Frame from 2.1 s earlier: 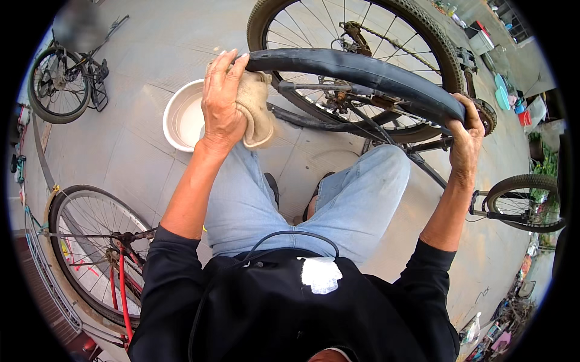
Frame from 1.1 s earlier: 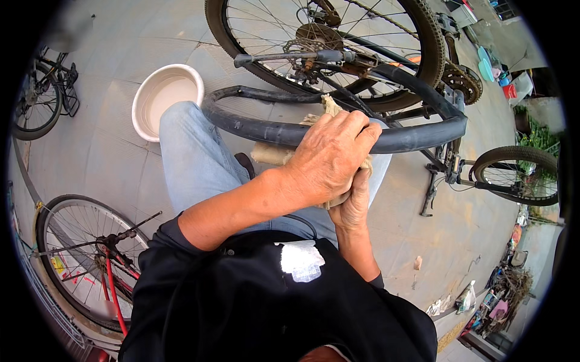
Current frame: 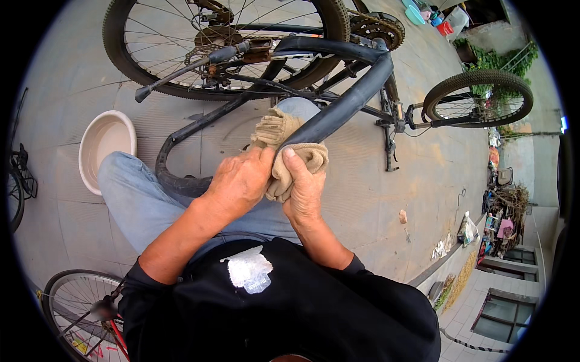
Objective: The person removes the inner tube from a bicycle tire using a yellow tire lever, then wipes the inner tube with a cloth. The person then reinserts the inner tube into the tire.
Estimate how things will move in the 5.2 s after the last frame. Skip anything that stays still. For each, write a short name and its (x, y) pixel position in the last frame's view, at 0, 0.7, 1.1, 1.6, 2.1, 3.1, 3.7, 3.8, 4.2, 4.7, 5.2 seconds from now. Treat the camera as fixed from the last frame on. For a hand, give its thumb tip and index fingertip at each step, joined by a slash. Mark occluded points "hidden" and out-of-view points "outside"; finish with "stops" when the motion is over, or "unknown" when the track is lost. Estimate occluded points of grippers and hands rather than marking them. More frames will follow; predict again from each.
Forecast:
black rubber inner tube: (331, 119) (325, 168) (313, 177) (268, 196) (325, 167) (331, 148) (259, 191) (256, 192) (327, 180) (251, 191) (231, 178)
beige cloth: (292, 158) (399, 118) (326, 134) (339, 115) (241, 192) (253, 182) (305, 153) (298, 158) (239, 194) (298, 179) (286, 168)
left hand: (264, 176)/(262, 162) (279, 198)/(280, 187) (276, 207)/(276, 191) (190, 203)/(194, 189) (235, 195)/(233, 185) (238, 207)/(238, 186) (198, 204)/(199, 193) (202, 205)/(203, 193) (245, 206)/(247, 185) (210, 207)/(216, 190) (171, 192)/(175, 175)
right hand: (287, 152)/(291, 142) (370, 135)/(390, 124) (346, 138)/(348, 122) (342, 128)/(350, 110) (254, 217)/(255, 193) (276, 200)/(271, 180) (313, 169)/(323, 145) (294, 183)/(303, 155) (264, 211)/(252, 192) (310, 189)/(312, 171) (290, 192)/(297, 159)

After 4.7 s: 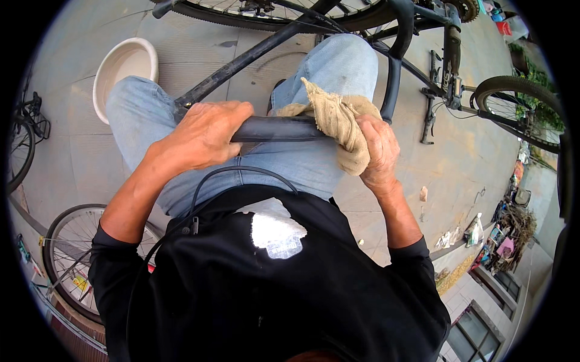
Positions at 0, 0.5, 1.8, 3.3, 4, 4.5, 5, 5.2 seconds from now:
black rubber inner tube: (283, 129) (262, 110) (296, 124) (259, 136) (248, 131) (225, 129) (229, 170) (226, 167)
beige cloth: (340, 125) (332, 109) (421, 102) (229, 74) (263, 69) (247, 103) (207, 114) (232, 48)
left hand: (230, 142)/(241, 122) (186, 120)/(193, 101) (205, 131)/(218, 108) (269, 173)/(273, 159) (261, 172)/(269, 149) (252, 173)/(256, 152) (186, 110)/(201, 117) (204, 122)/(206, 119)
right hand: (350, 140)/(360, 120) (329, 138)/(348, 101) (396, 115)/(399, 107) (232, 84)/(237, 60) (262, 68)/(261, 63) (251, 85)/(232, 91) (215, 137)/(212, 108) (220, 99)/(224, 62)

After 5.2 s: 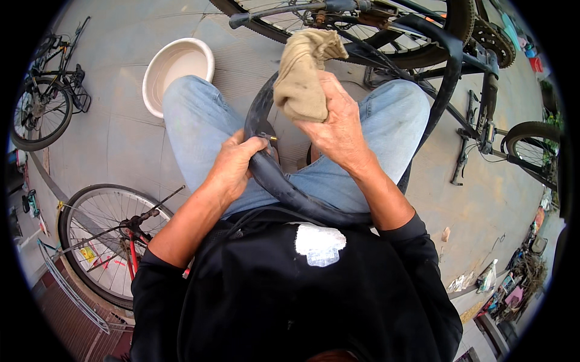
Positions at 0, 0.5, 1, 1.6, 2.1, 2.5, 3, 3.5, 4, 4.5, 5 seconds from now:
black rubber inner tube: (276, 181) (264, 150) (258, 147) (258, 148) (252, 141) (279, 206) (281, 208) (277, 199) (279, 199) (290, 200) (287, 200)
beige cloth: (304, 74) (327, 59) (282, 91) (310, 78) (307, 91) (270, 133) (277, 130) (310, 97) (283, 113) (283, 113) (289, 105)
left hand: (264, 136)/(264, 133) (262, 180)/(272, 163) (253, 187)/(267, 162) (252, 194)/(275, 159) (249, 181)/(273, 145) (247, 174)/(268, 150) (247, 176)/(264, 148) (250, 167)/(264, 141) (252, 161)/(264, 134) (254, 161)/(272, 140) (251, 166)/(270, 143)
right hand: (287, 119)/(294, 85) (328, 77)/(327, 61) (311, 104)/(298, 84) (319, 100)/(309, 81) (306, 104)/(302, 96) (294, 139)/(273, 140) (298, 117)/(293, 120) (334, 84)/(331, 82) (307, 111)/(296, 121) (272, 113)/(264, 139) (314, 96)/(285, 97)

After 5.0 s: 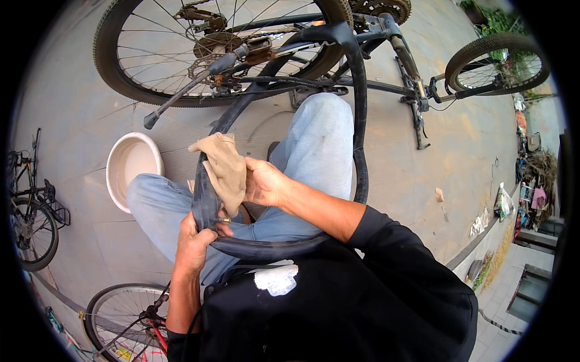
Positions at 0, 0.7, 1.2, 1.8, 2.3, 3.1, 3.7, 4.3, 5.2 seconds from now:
black rubber inner tube: (254, 249) (248, 252) (214, 207) (209, 210) (223, 182) (240, 169) (211, 214) (221, 186) (218, 187)
beige cloth: (225, 169) (207, 169) (227, 127) (250, 125) (248, 117) (258, 103) (237, 143) (252, 120) (248, 119)
left hand: (212, 234)/(220, 209) (215, 239)/(225, 215) (215, 258)/(229, 231) (221, 183)/(220, 187) (238, 183)/(233, 179) (247, 189)/(243, 181) (232, 184)/(232, 190) (213, 188)/(223, 200) (217, 202)/(221, 193)
right hand: (240, 152)/(218, 163) (199, 170)/(195, 180) (223, 122)/(216, 126) (233, 130)/(233, 134) (234, 120)/(235, 124) (247, 103)/(245, 107) (223, 149)/(219, 153) (238, 123)/(237, 127) (237, 118)/(233, 123)

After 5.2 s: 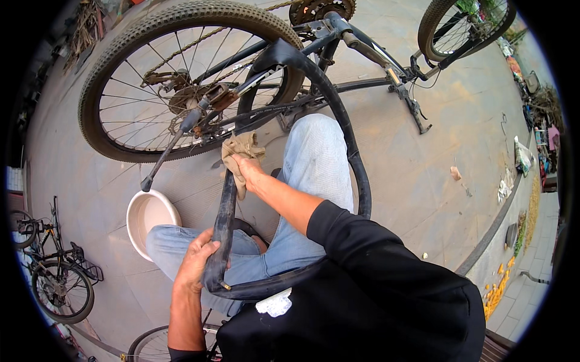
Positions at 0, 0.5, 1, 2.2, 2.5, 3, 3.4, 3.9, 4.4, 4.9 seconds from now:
black rubber inner tube: (224, 226) (214, 245) (208, 244) (202, 245) (207, 242) (233, 210) (234, 207) (217, 235) (207, 249) (211, 245)
beige cloth: (240, 156) (233, 178) (229, 177) (231, 187) (234, 170) (245, 131) (244, 139) (236, 169) (228, 195) (231, 194)
left hand: (219, 242)/(224, 233) (228, 228)/(217, 208) (226, 227)/(221, 206) (227, 219)/(219, 207) (230, 224)/(226, 209) (236, 230)/(236, 212) (234, 232)/(234, 214) (228, 230)/(223, 211) (221, 223)/(219, 214) (208, 227)/(206, 220)
right hand: (229, 158)/(228, 162) (223, 187)/(223, 190) (218, 184)/(224, 189) (217, 194)/(215, 198) (220, 177)/(222, 182) (235, 134)/(241, 137) (233, 143)/(234, 145) (222, 175)/(220, 180) (214, 201)/(209, 207) (219, 198)/(215, 202)

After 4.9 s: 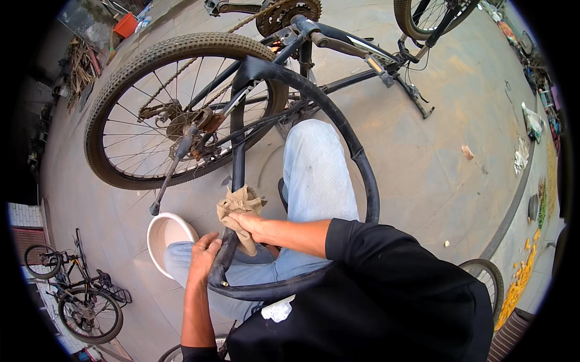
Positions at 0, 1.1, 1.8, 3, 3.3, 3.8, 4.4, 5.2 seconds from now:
black rubber inner tube: (224, 258) (227, 262) (224, 247) (236, 228) (237, 228) (226, 244) (230, 245) (247, 229)
beige cloth: (239, 207) (239, 207) (237, 188) (248, 172) (247, 170) (242, 192) (241, 191) (250, 146)
left hand: (218, 240)/(217, 234) (244, 254)/(236, 241) (233, 249)/(224, 237) (237, 252)/(229, 241) (240, 256)/(228, 243) (224, 249)/(217, 236) (223, 236)/(232, 237) (240, 252)/(242, 239)
right hand: (228, 212)/(225, 217) (232, 211)/(229, 217) (230, 187)/(226, 193) (240, 173)/(236, 177) (237, 174)/(233, 179) (230, 199)/(225, 203) (230, 199)/(227, 203) (238, 146)/(241, 145)

